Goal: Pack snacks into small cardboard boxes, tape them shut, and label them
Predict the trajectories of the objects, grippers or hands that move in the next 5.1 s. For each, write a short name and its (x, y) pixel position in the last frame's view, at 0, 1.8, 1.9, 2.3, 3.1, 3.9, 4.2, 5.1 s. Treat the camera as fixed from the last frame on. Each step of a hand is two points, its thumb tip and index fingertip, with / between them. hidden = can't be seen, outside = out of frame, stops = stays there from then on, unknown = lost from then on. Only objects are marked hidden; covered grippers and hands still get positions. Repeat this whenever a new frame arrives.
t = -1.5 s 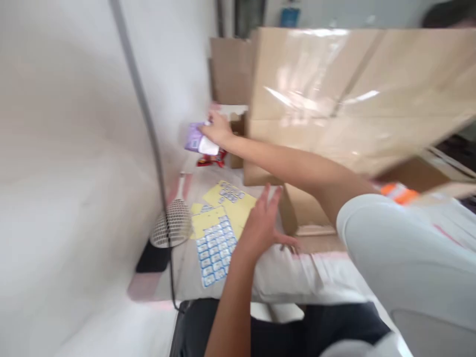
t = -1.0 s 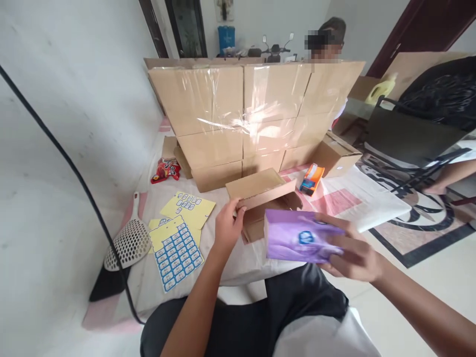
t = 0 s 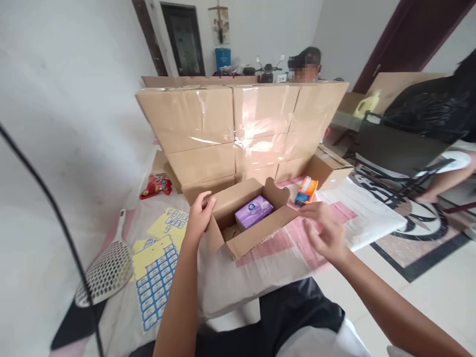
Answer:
small cardboard box: (249, 218) (253, 203) (252, 203) (254, 207) (249, 212) stops
orange and blue tape dispenser: (306, 191) (306, 191) (304, 190) (299, 194) (296, 208) (301, 206) (311, 202) (299, 193)
strip of clear tape: hidden hidden hidden hidden hidden (296, 229) (302, 239) (279, 213)
left hand: (214, 198)/(212, 192) (245, 218)/(250, 212) (255, 222)/(257, 211) (256, 222)/(260, 213) (292, 220)/(291, 224) (298, 230)/(299, 231) (301, 237)/(304, 241) (281, 215)/(280, 217)
right hand: (302, 219)/(296, 214) (316, 187)/(322, 181) (311, 186)/(313, 183) (301, 188)/(297, 192) (301, 208)/(301, 216) (306, 193)/(303, 204) (317, 189)/(313, 199) (283, 213)/(283, 217)

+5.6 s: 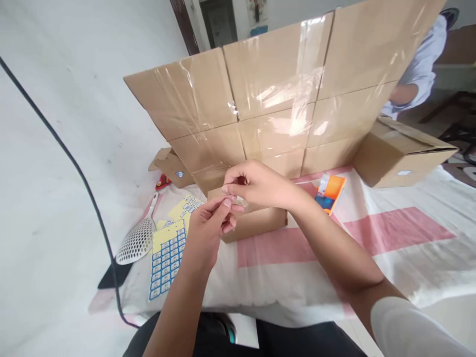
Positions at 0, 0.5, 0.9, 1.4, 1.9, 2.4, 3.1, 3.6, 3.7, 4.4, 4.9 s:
small cardboard box: (253, 216) (253, 216) (253, 216) (253, 216) (253, 216) (253, 216) (253, 216) (242, 206) (244, 206) (244, 213) (354, 213)
strip of clear tape: (229, 195) (230, 177) (237, 178) (230, 190) (238, 199) (239, 200) (241, 197) (242, 195) (241, 194) hidden hidden
left hand: (235, 197)/(238, 199) (244, 204)/(236, 186) (234, 202)/(229, 191) (226, 197)/(217, 190) (241, 207)/(232, 195) (244, 207)/(246, 200) (247, 213)/(245, 209) (249, 216)/(249, 210) (249, 218)/(249, 211) (232, 218)/(244, 209) (231, 216)/(240, 208)
right hand: (229, 188)/(235, 197) (230, 169)/(236, 178) (239, 168)/(243, 176) (237, 184)/(233, 189) (242, 191)/(240, 196) (244, 192)/(242, 198) (246, 186)/(243, 191) (245, 187)/(242, 175) (245, 188)/(246, 164) (273, 247)/(276, 190) (388, 274)/(456, 236)

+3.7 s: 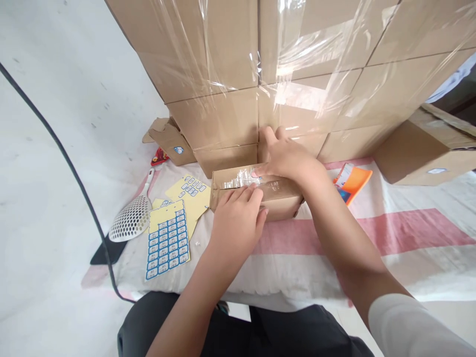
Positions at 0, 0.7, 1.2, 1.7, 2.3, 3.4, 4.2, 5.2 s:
small cardboard box: (257, 193) (255, 200) (402, 215) (271, 199) (267, 194) stops
sheet of blue-bordered labels: (167, 240) (167, 240) (167, 240) (173, 234) (190, 234) (208, 248) (211, 239) (210, 243)
left hand: (261, 208)/(262, 199) (242, 207)/(256, 197) (249, 207)/(260, 197) (180, 220)/(166, 207) (188, 213)/(177, 197) (199, 228)/(198, 217) (200, 216)/(205, 221) (203, 219)/(206, 227)
right hand: (257, 174)/(260, 146) (287, 242)/(296, 179) (436, 291)/outside (287, 237)/(329, 197) (216, 263)/(208, 259) (208, 227)/(204, 227) (213, 223)/(209, 222) (214, 224)/(206, 225)

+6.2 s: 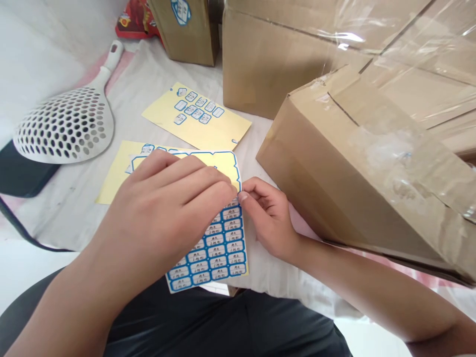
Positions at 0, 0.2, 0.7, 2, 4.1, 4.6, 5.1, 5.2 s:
small cardboard box: (372, 177) (372, 177) (372, 177) (327, 160) outside outside outside outside
small blue-bordered label sticker: (233, 199) (228, 194) (218, 183) (410, 250) hidden hidden outside outside
left hand: (223, 198)/(228, 205) (214, 189)/(221, 194) (205, 177)/(219, 178) (316, 132)/(287, 62) outside outside unknown
right hand: (238, 191)/(239, 206) (235, 191)/(237, 204) (236, 191)/(229, 162) (411, 254)/(385, 248) unknown

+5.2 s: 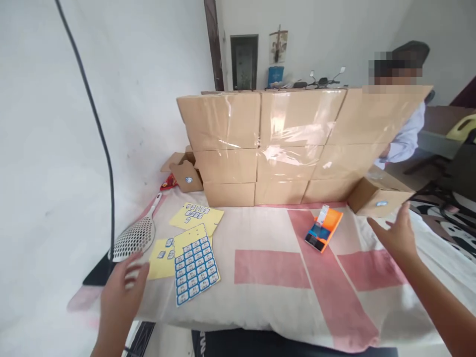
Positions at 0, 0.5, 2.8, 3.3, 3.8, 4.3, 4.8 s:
small cardboard box: (184, 172) (185, 172) (230, 241) (229, 237) (229, 234) (230, 230) (231, 235)
red snack bag: (169, 182) hidden (209, 218) (243, 212) (242, 224) (233, 224) hidden
left hand: (149, 259)/(142, 250) (181, 168)/(183, 164) (198, 229)/(211, 215) (223, 218)/(233, 221) (217, 219)/(225, 225) (205, 244)/(184, 214) (209, 235)/(186, 216)
right hand: (367, 216)/(406, 203) (329, 300)/(321, 288) (252, 265)/(263, 224) (254, 261)/(263, 223) (260, 255)/(272, 218) (268, 234)/(266, 228) (276, 217)/(264, 204)

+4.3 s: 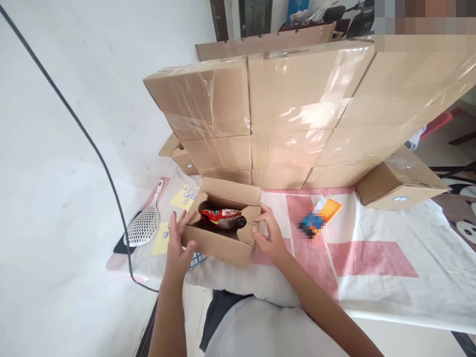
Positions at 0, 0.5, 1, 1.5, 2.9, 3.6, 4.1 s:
orange and blue tape dispenser: (319, 217) (319, 217) (319, 217) (319, 217) (341, 229) (329, 235) (334, 235)
small cardboard box: (222, 221) (223, 225) (227, 223) (248, 221) (244, 221) stops
left hand: (193, 239)/(173, 210) (200, 227)/(179, 209) (209, 223)/(196, 207) (257, 243)/(263, 234) (331, 252)/(322, 257) (320, 259)/(313, 265) (323, 260)/(315, 267)
right hand: (255, 229)/(254, 223) (263, 215)/(254, 199) (256, 228)/(258, 195) (291, 218)/(299, 198) (344, 227)/(340, 236) (338, 224)/(331, 234) (343, 223)/(334, 231)

